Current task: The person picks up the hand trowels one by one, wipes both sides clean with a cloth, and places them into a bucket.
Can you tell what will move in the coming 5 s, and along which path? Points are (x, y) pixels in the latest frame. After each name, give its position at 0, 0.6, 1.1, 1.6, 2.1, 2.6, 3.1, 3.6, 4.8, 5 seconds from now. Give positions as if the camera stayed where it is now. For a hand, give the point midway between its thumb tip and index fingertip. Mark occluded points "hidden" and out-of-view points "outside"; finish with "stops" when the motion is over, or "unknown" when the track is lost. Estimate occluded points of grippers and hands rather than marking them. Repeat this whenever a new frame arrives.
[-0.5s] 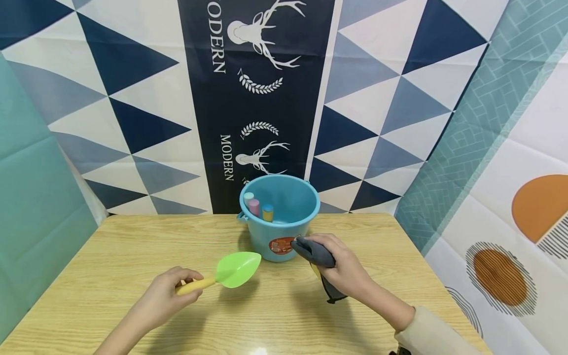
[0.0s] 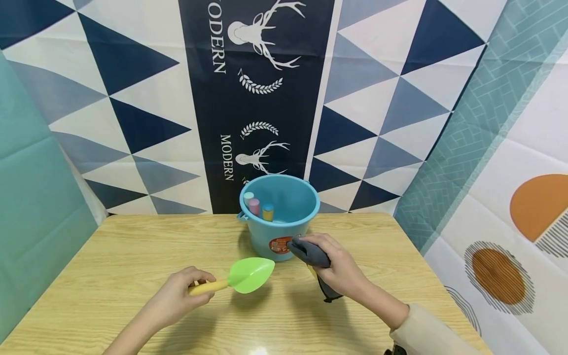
green trowel with yellow handle: (233, 281) (241, 284) (250, 286) (258, 286) (260, 283) (261, 282) (258, 280) (261, 277) stops
dark gray and yellow cloth: (319, 267) (314, 267) (307, 266) (293, 267) (297, 269) (300, 270) (315, 263) (303, 269) (310, 264) (299, 273)
left hand: (224, 289) (233, 291) (241, 292) (249, 292) (251, 290) (252, 290) (247, 287) (251, 284) stops
right hand: (313, 251) (308, 253) (301, 254) (294, 263) (284, 277) (288, 278) (302, 267) (289, 273) (292, 270) (283, 281)

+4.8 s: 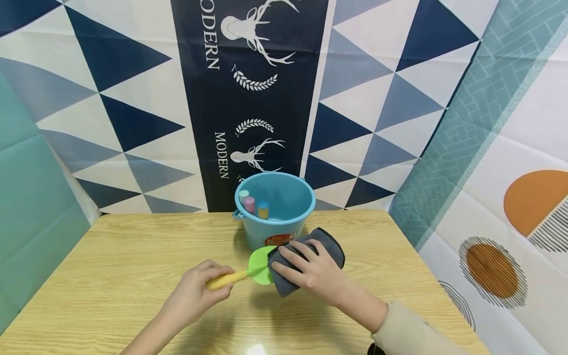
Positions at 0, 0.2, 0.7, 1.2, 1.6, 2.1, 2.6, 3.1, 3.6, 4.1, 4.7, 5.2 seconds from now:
green trowel with yellow handle: (251, 272) (255, 272) (254, 272) (251, 271) (262, 276) (263, 276) (252, 273) (250, 269) (256, 262) (262, 256) (267, 253) (277, 258)
dark gray and yellow cloth: (306, 261) (295, 270) (303, 267) (321, 255) (307, 258) (304, 258) (315, 254) (319, 256) (315, 259) (307, 266) (304, 267) (299, 273)
left hand: (242, 281) (247, 281) (245, 281) (241, 281) (250, 285) (251, 284) (241, 282) (239, 278) (244, 271) (252, 268) (257, 266) (265, 269)
right hand: (288, 268) (278, 279) (284, 276) (302, 259) (290, 260) (286, 263) (301, 255) (315, 238) (318, 232) (309, 233) (307, 237) (306, 237)

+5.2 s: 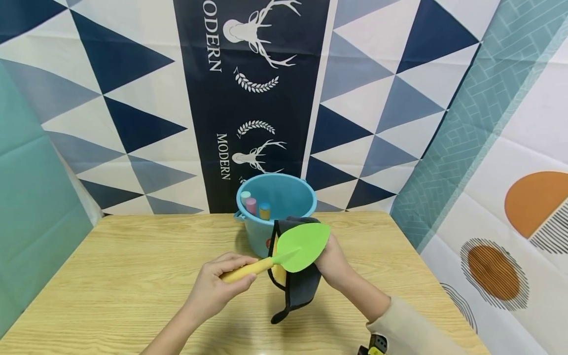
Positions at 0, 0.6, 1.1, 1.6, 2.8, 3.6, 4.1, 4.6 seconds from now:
green trowel with yellow handle: (278, 258) (278, 250) (265, 246) (271, 242) (267, 232) (271, 223) (275, 227) (279, 225)
dark gray and yellow cloth: (300, 273) (298, 271) (304, 256) (297, 265) (302, 251) (294, 261) (294, 255) (289, 264)
left hand: (266, 269) (265, 263) (255, 259) (260, 256) (258, 248) (263, 241) (268, 243) (272, 242)
right hand: (307, 237) (305, 242) (313, 228) (302, 236) (314, 225) (302, 236) (306, 228) (297, 238)

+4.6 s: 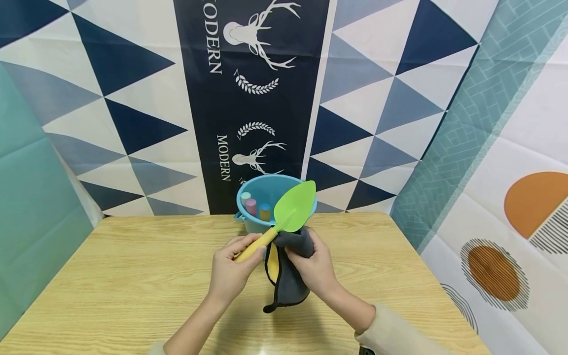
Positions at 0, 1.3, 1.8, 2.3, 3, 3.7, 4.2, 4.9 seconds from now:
green trowel with yellow handle: (279, 226) (272, 215) stops
dark gray and yellow cloth: (289, 264) (311, 266) (319, 265) (322, 264) (323, 263) (325, 263) (328, 261) (330, 258)
left hand: (272, 243) (268, 226) (269, 222) (274, 218) (274, 218) (278, 215) (284, 217) (287, 213)
right hand: (297, 238) (314, 244) (319, 244) (323, 245) (323, 244) stops

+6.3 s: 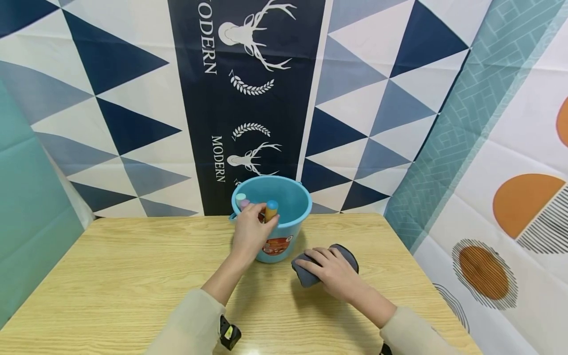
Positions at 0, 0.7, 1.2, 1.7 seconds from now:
dark gray and yellow cloth: (325, 265) (325, 270) (324, 273) (323, 278)
right hand: (316, 267) (316, 271) (314, 276) (312, 281)

